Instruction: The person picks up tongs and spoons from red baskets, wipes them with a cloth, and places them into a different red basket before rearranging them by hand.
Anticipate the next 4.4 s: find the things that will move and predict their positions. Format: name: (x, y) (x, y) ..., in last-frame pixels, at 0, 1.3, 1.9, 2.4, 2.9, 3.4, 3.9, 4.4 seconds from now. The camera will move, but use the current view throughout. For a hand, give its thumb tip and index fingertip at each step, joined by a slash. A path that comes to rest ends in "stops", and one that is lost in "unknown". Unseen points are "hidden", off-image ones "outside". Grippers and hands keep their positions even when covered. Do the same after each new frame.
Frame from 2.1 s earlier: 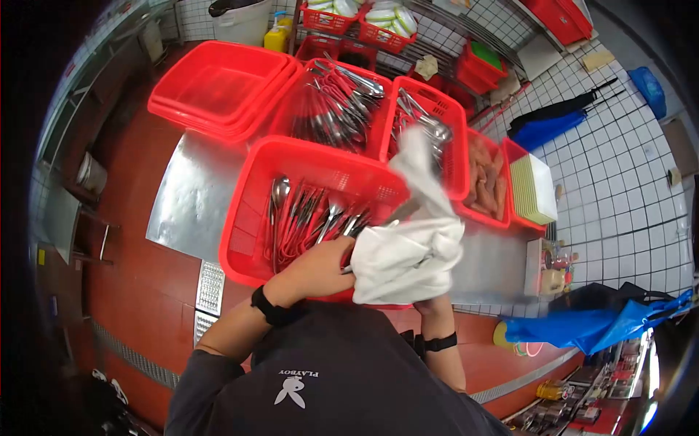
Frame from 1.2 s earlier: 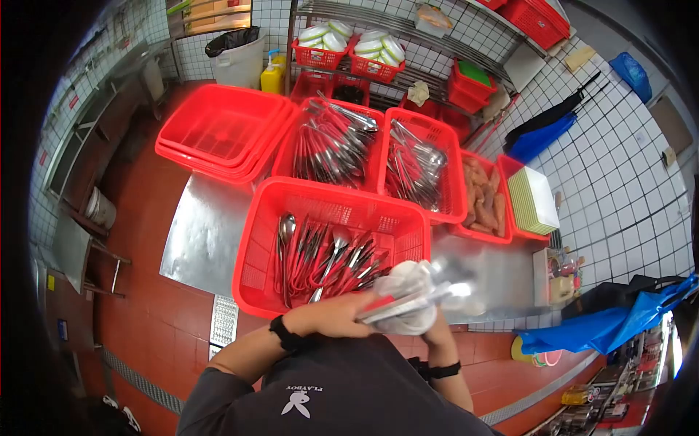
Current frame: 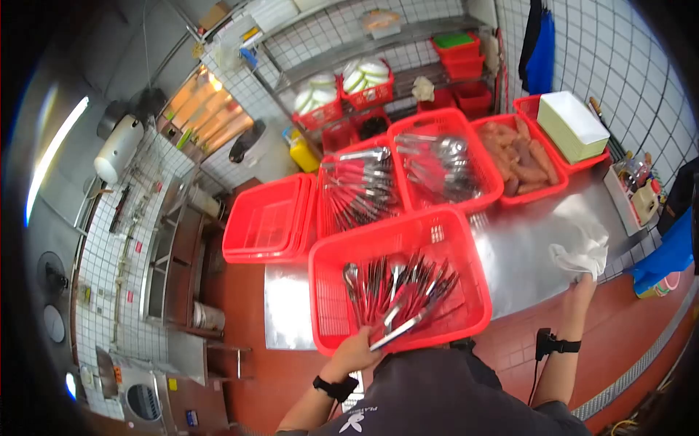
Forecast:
white cloth: (581, 255) (539, 293) (446, 369) (470, 386) (530, 306) (529, 277) stops
left hand: (384, 352)/(372, 331) (320, 368)/(312, 361) (278, 411)/(276, 408) (306, 388)/(305, 387) (305, 350)/(304, 347) (326, 281)/(328, 274) (330, 227)/(331, 220) (327, 206)/(334, 200)
right hand: (584, 262)/(582, 251) (543, 289)/(544, 279) (452, 369)/(455, 355) (483, 391)/(487, 376) (522, 315)/(536, 302) (525, 275)/(535, 260) stops

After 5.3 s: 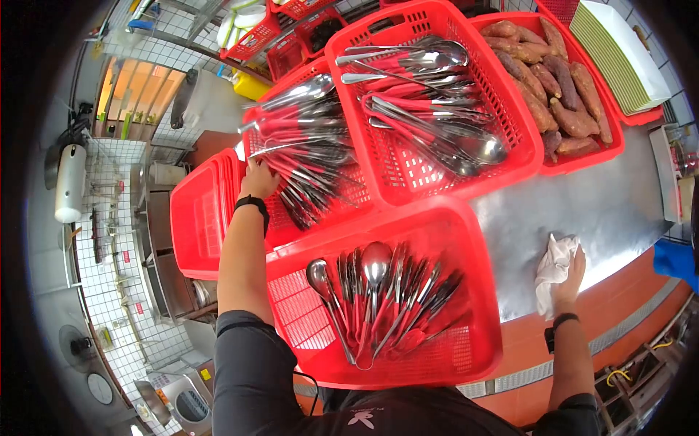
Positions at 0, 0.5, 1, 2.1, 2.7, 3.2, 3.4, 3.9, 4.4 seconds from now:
red-handled steel tongs: (291, 181) (288, 182) (299, 181) (311, 226) (320, 220) (320, 218) (319, 220) (339, 216) (310, 216)
left hand: (277, 175)/(264, 163) (271, 181)/(257, 167) (288, 197)/(270, 173) (295, 261)/(294, 258) (320, 258)/(304, 236) (322, 251)/(308, 232) (324, 249)/(308, 231) (347, 247)/(328, 228) (365, 229)/(333, 200)

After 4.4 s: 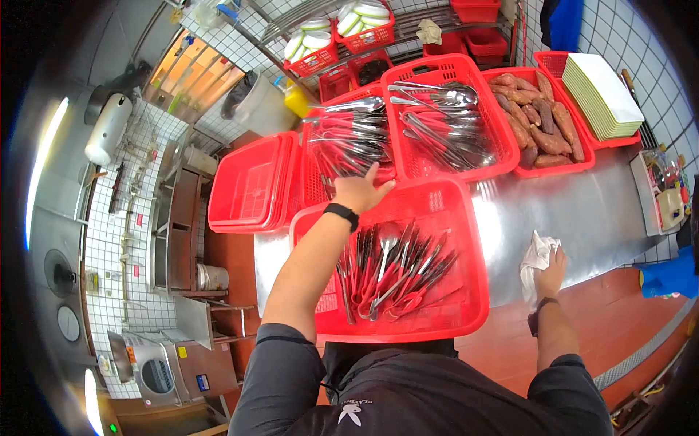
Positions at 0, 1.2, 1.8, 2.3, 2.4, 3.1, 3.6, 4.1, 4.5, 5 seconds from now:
white cloth: (536, 259) (535, 260) (513, 273) (531, 211) (507, 206) (373, 258) (488, 249) (452, 241) (583, 229) (559, 245)
red-handled steel tongs: (355, 174) (218, 336) (295, 270) (322, 266) (331, 267) (407, 292) (342, 288) (389, 300) (328, 298) (349, 302)
left hand: (392, 186)/(372, 170) (242, 331)/(246, 321) (318, 304)/(316, 301) (334, 317)/(339, 315) (341, 321)/(344, 318) (376, 336)/(381, 325) (340, 338)/(346, 330) (360, 345)/(364, 336) (326, 348)/(327, 339) (345, 336)/(340, 330)
right hand: (539, 261)/(552, 247) (537, 260)/(551, 245) (506, 284)/(523, 261) (532, 218)/(545, 206) (515, 230)/(524, 214) (415, 263)/(419, 254) (514, 239)/(506, 226) (478, 231)/(477, 218) (559, 242)/(585, 229) (519, 260)/(545, 253)

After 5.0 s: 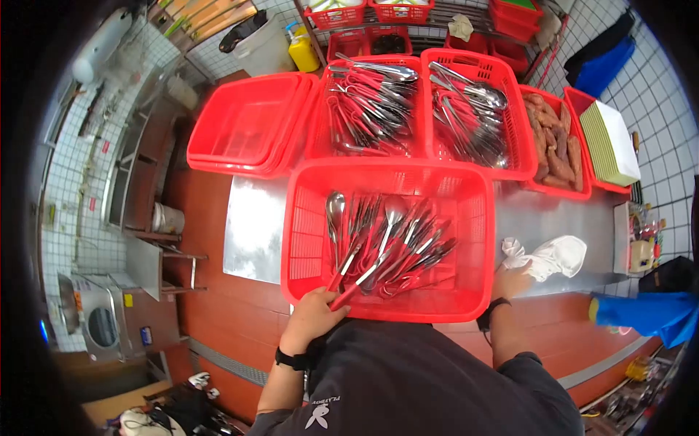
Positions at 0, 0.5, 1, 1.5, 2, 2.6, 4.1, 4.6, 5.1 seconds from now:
red-handled steel tongs: (356, 272) (369, 253) (370, 251) (376, 247) (373, 245) (367, 242) stops
left hand: (348, 310)/(340, 302) (370, 278)/(352, 282) (372, 279)/(362, 272) (383, 270)/(372, 249) (381, 275)/(369, 244) (377, 279)/(377, 259) stops

